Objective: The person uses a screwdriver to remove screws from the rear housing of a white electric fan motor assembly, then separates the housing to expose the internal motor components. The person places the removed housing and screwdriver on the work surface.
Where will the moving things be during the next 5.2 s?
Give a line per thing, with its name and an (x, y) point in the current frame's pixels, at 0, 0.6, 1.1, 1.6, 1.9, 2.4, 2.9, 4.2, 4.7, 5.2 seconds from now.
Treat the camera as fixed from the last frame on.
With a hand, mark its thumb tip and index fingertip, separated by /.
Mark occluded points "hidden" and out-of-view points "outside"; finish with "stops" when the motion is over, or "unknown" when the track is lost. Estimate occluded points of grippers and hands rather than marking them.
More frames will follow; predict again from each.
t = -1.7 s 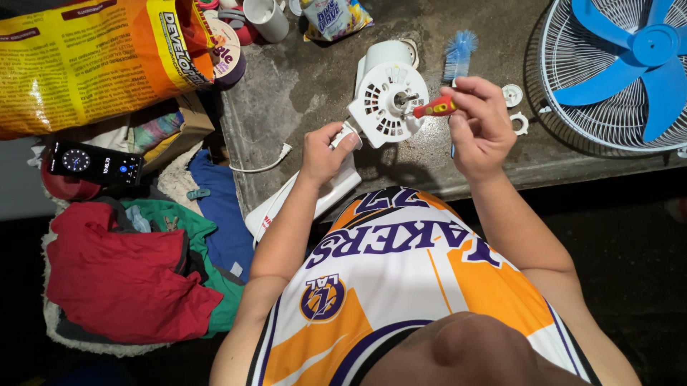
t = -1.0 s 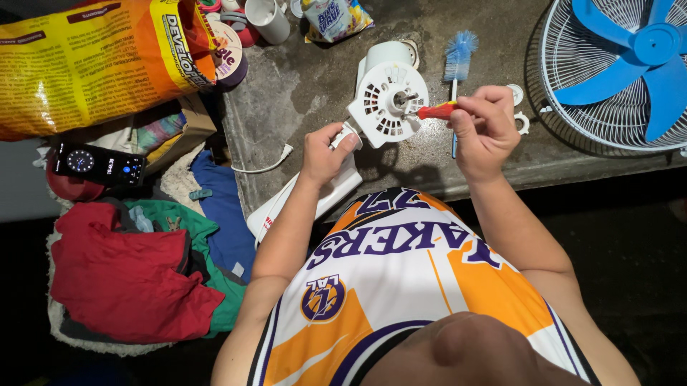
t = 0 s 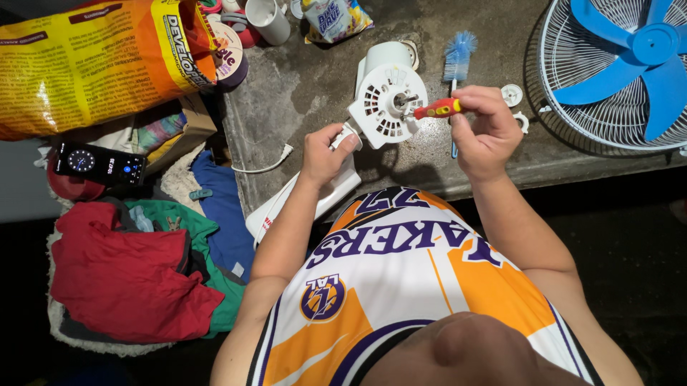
right hand: (456, 115)/(461, 102) (443, 118)/(459, 105) (456, 117)/(456, 105) (462, 110)/(454, 100) (449, 113)/(455, 102) (453, 113)/(458, 95) (443, 118)/(458, 100) (463, 109)/(453, 81) (442, 113)/(452, 91) (454, 111)/(454, 95)

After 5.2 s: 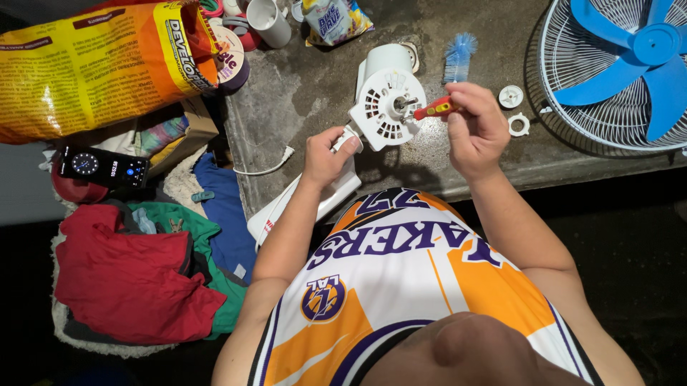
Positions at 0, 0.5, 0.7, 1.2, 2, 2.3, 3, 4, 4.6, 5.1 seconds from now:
red and yellow screwdriver: (435, 108) (436, 107) (438, 108) (432, 115) (432, 115) (437, 115) (445, 118) (428, 131) (430, 131) (434, 125)
right hand: (454, 112)/(454, 96) (451, 111)/(457, 94) (458, 111)/(455, 92) (444, 95)/(457, 91) (427, 123)/(441, 96) (428, 111)/(444, 91) (437, 124)/(448, 109) (409, 127)/(409, 116) (412, 128)/(413, 121) (411, 127)/(428, 117)

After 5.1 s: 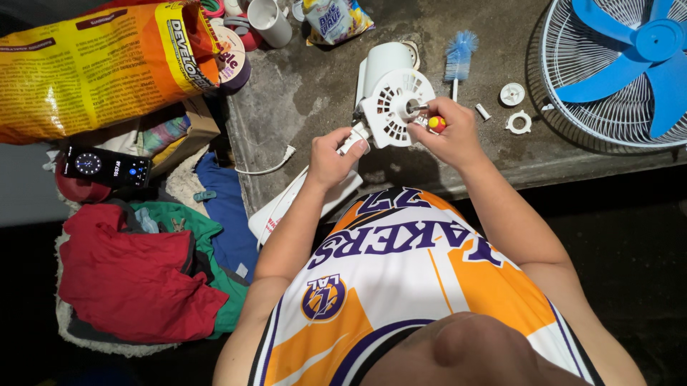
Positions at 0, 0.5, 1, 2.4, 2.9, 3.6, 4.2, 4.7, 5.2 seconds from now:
red and yellow screwdriver: (435, 124) (433, 119) (435, 120) (478, 111) (489, 121) (464, 157) (502, 126) (479, 142) (484, 140)
round white vented motor cover: (398, 107) (400, 108) (402, 109) (437, 95) (457, 110) (484, 122) (482, 121) (469, 126) (471, 124)
left hand: (364, 143)/(360, 135) (364, 144)/(361, 137) (363, 144)/(359, 136) (358, 140)/(354, 136) (347, 139)/(341, 135) (347, 143)/(342, 139) stops
right hand: (412, 127)/(429, 116) (406, 123)/(417, 101) (408, 122)/(419, 104) (442, 110)/(458, 92) (463, 118)/(474, 108) (503, 116)/(479, 106) (487, 124)/(487, 121) (469, 135)/(482, 127) (471, 134)/(485, 125)

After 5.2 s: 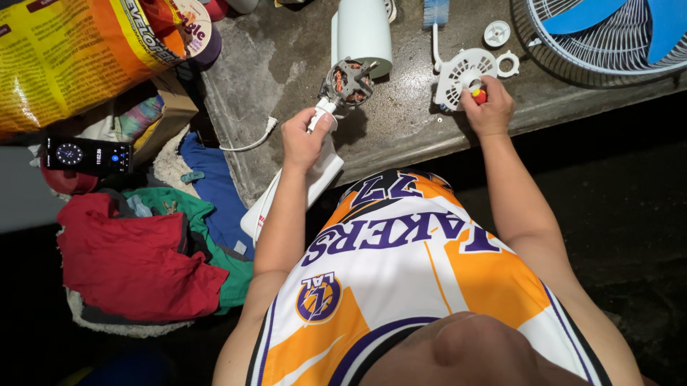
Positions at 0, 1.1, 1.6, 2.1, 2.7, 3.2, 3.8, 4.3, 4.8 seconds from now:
red and yellow screwdriver: (479, 95) (437, 127) (426, 82) (417, 50) (409, 60) (408, 95) (371, 131) (355, 147) (376, 140)
white fan stand with motor: (315, 133) (290, 130) (290, 127) (287, 131) (285, 128) (287, 128) (285, 135) (286, 143) (292, 142)
round white vented motor cover: (465, 79) (444, 49) (441, 37) (412, 40) (407, 51) (415, 57) stops
left hand: (328, 116)/(324, 112) (301, 112)/(299, 106) (301, 109)/(299, 103) (299, 113)/(297, 106) (297, 112)/(293, 102) (297, 114)/(294, 104) (294, 120)/(293, 110) (289, 126)/(294, 115) (289, 128)/(299, 116)
right hand: (465, 90)/(480, 79) (454, 28)/(434, 23) (446, 27)/(450, 13) (415, 38)/(416, 25) (417, 56)/(419, 41) (430, 63)/(434, 66) (409, 105)/(418, 106) (384, 151)/(390, 145) (391, 148)/(401, 142)

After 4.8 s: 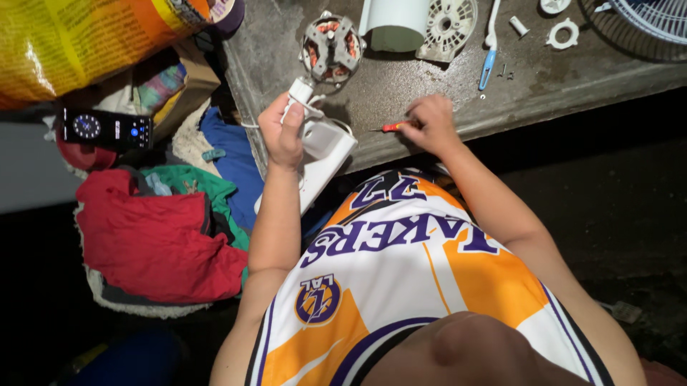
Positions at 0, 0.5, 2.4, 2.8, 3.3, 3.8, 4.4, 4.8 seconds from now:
red and yellow screwdriver: (392, 128) (380, 118) stops
white fan stand with motor: (301, 121) (299, 119) (288, 117) (286, 108) (285, 107) (289, 100) (293, 85) (292, 82)
blue and white bottle brush: (492, 28) (492, 28) hidden outside outside outside outside (399, 15)
left hand: (296, 106)/(308, 92) (295, 107)/(307, 91) (279, 100)/(288, 82) (277, 93)/(288, 78) (278, 89)/(289, 74) (283, 79)/(296, 70) (285, 59)/(298, 56) (292, 45)/(285, 44)
right hand: (404, 128)/(415, 122) (480, 23)/(496, 18) unknown

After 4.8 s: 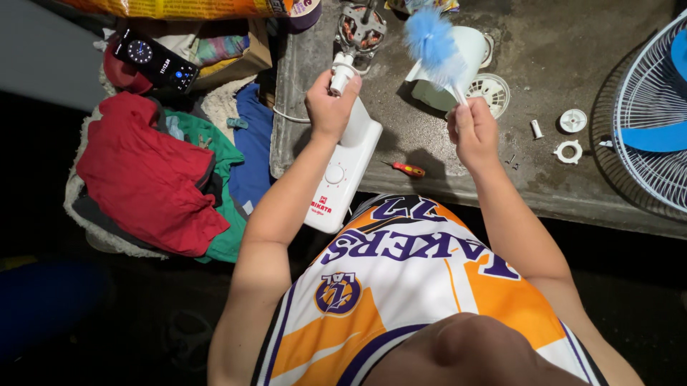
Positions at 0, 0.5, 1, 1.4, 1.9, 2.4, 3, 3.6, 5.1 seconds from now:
white fan stand with motor: (342, 107) (342, 97) (339, 103) (336, 108) (342, 103) (343, 99) (345, 96) (351, 110) (355, 128)
white cylindrical motor housing: (448, 75) (448, 75) (448, 75) (459, 63) (574, 59) (562, 82) (567, 103) (567, 103) hidden
blue and white bottle brush: (457, 92) (471, 94) (466, 65) (464, 66) (578, 72) (566, 97) (608, 156) (543, 159) (527, 157)
left hand: (357, 79)/(349, 76) (343, 74)/(352, 80) (329, 74)/(344, 74) (326, 80)/(340, 80) (336, 76)/(349, 81) (337, 71)/(352, 76) (336, 68)/(352, 68) (355, 87)/(361, 94) (362, 112)/(367, 112)
right hand: (463, 109)/(457, 116) (475, 111)/(472, 119) (445, 101)/(479, 87) (469, 83)/(479, 76) (571, 83)/(586, 78) (544, 109)/(574, 114) (602, 163)/(600, 169) (549, 173)/(553, 172) (488, 180)/(495, 169)

